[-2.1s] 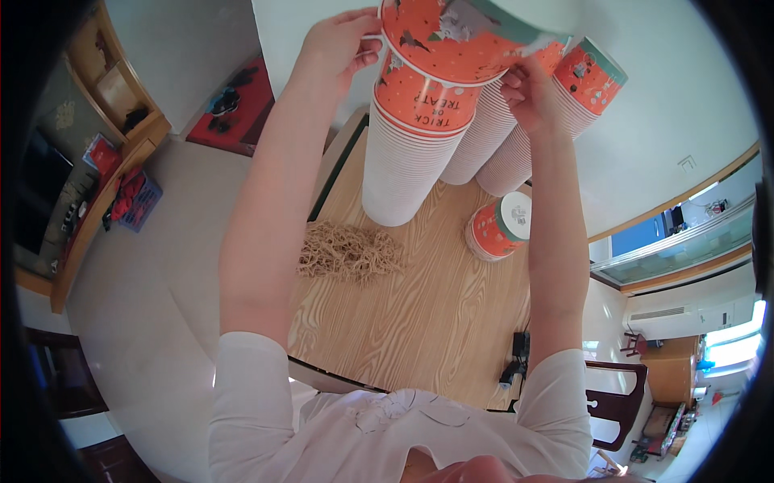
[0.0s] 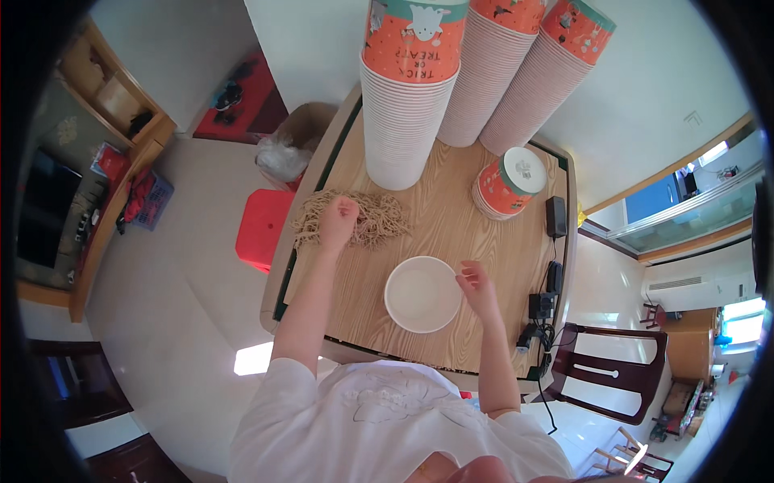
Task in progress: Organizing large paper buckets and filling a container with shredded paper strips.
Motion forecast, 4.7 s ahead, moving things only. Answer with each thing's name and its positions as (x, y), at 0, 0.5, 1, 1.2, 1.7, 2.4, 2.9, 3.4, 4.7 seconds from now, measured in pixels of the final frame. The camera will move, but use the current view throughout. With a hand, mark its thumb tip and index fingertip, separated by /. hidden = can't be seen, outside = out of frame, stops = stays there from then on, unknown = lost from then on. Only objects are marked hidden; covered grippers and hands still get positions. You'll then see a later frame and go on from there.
orange Halloween paper bucket with white interior: (423, 295) (423, 295) (424, 292) (435, 293) (440, 296) (433, 290) (433, 290) (433, 290) (423, 297)
brown twisted paper string: hidden hidden hidden hidden (393, 229) (404, 296) (401, 306) (410, 309) (409, 277)
left hand: (355, 207)/(350, 205) (413, 270)/(412, 276) (361, 264)/(361, 262) (384, 269)/(384, 265) (389, 227)/(389, 226) (405, 292)/(407, 287) (374, 305)/(381, 294) (417, 316)/(421, 291) (411, 283)/(410, 280)
right hand: (459, 278)/(464, 266) (424, 262)/(405, 265) (446, 265)/(447, 255) (464, 274)/(465, 266) (470, 283)/(475, 273) (409, 307)/(403, 281) (428, 311)/(427, 309) (420, 313)/(420, 309) (458, 292)/(462, 276)

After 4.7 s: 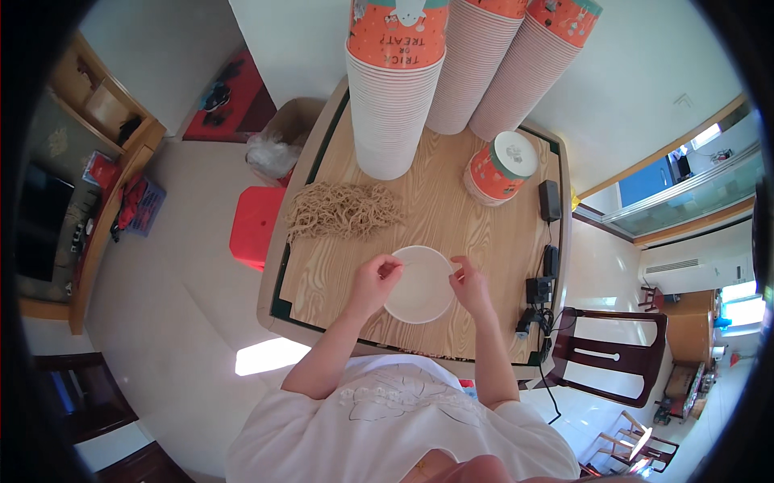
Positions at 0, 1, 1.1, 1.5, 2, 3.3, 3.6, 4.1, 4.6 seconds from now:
brown twisted paper string: (402, 266) (433, 277) (434, 278) (433, 274) stops
left hand: (405, 271)/(403, 269) (430, 278)/(429, 278) (430, 279)/(430, 279) (429, 276)/(426, 275) stops
right hand: (453, 278)/(456, 263) (440, 277)/(441, 276) (442, 275)/(442, 279) (457, 261)/(452, 263) (450, 270)/(445, 265) (444, 274)/(443, 266) (441, 275)/(440, 274) (454, 260)/(451, 268) (445, 272)/(441, 265)

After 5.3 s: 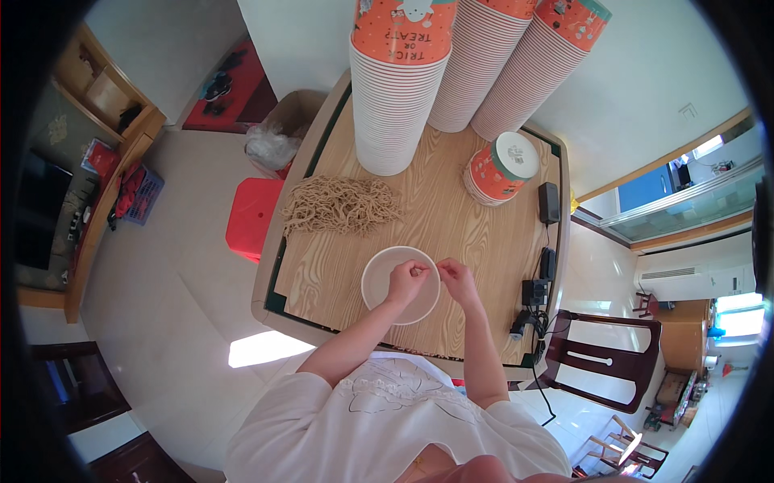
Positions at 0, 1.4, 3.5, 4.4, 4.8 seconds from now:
orange Halloween paper bucket with white interior: (400, 286) (422, 325) stops
left hand: (427, 272)/(425, 271) (435, 275)/(432, 276) (428, 280)/(425, 278) (422, 274)/(419, 274) (422, 291)/(424, 287)
right hand: (440, 270)/(437, 268) (441, 265)/(438, 267) (438, 270)/(438, 273) (435, 272)/(437, 277) (429, 282)/(428, 281)

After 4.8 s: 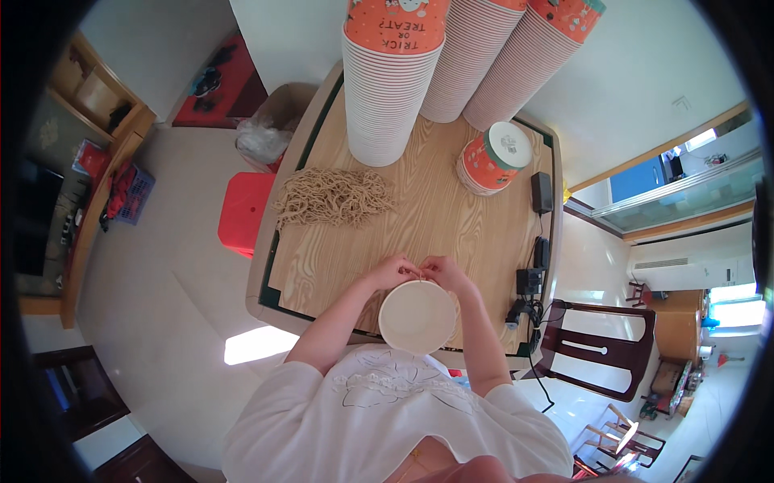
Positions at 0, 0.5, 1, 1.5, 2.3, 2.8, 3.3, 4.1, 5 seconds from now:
left hand: (417, 281)/(419, 277) (416, 273)/(418, 275) (419, 268)/(420, 269) (417, 263)/(417, 270) (417, 267)/(419, 268) (416, 268)/(418, 269) (415, 269)/(417, 268) (408, 272)/(410, 271) (408, 267)/(409, 267)

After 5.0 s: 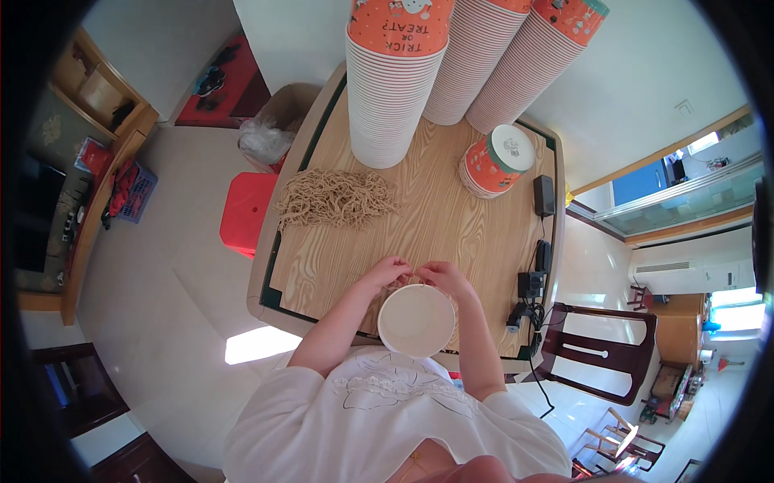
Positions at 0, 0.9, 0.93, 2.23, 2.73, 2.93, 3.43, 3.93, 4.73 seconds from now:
orange Halloween paper bucket with white interior: (416, 320) (416, 320) (416, 320) (415, 322) (416, 324) (415, 324) (416, 325) (417, 327) (414, 295)
left hand: (409, 270)/(410, 270) (416, 267)/(417, 268) (417, 267)/(417, 268) (408, 270)/(406, 270) (416, 279)/(420, 275) (416, 281)/(419, 278) (413, 284)/(417, 280) (410, 288)/(412, 284) (376, 263)/(379, 260)
right hand: (420, 272)/(419, 272) (421, 270)/(420, 277) (421, 270)/(421, 277) (421, 280)/(420, 285) (422, 283)/(422, 288) (422, 283)/(421, 288) (423, 286)/(422, 290) (425, 288)/(424, 289) (438, 269)/(437, 265)

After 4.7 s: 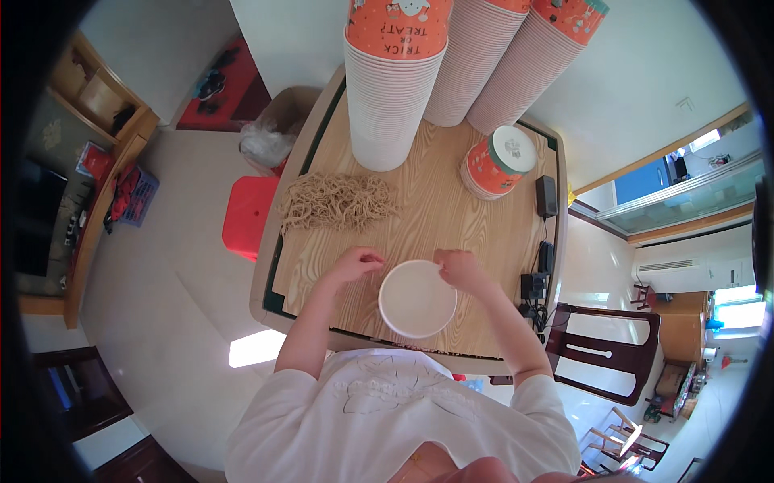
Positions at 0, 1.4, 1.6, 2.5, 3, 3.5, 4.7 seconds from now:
orange Halloween paper bucket with white interior: (417, 298) (412, 314) (416, 292) (423, 289) (424, 290) (425, 291) (402, 283)
brown twisted paper string: hidden (423, 270) (418, 264) (427, 258) (430, 255) (435, 258) (424, 270)
left hand: (380, 266)/(382, 263) (386, 294)/(382, 288) (401, 256)/(399, 255) (417, 255)/(422, 254) (430, 256)/(430, 244) (435, 262)/(434, 261) (420, 262)/(420, 264)
right hand: (442, 272)/(440, 268) (434, 264)/(429, 267) (434, 262)/(425, 266) (434, 262)/(435, 254) (436, 259)/(435, 256) (442, 257)/(443, 258) (436, 272)/(435, 258)

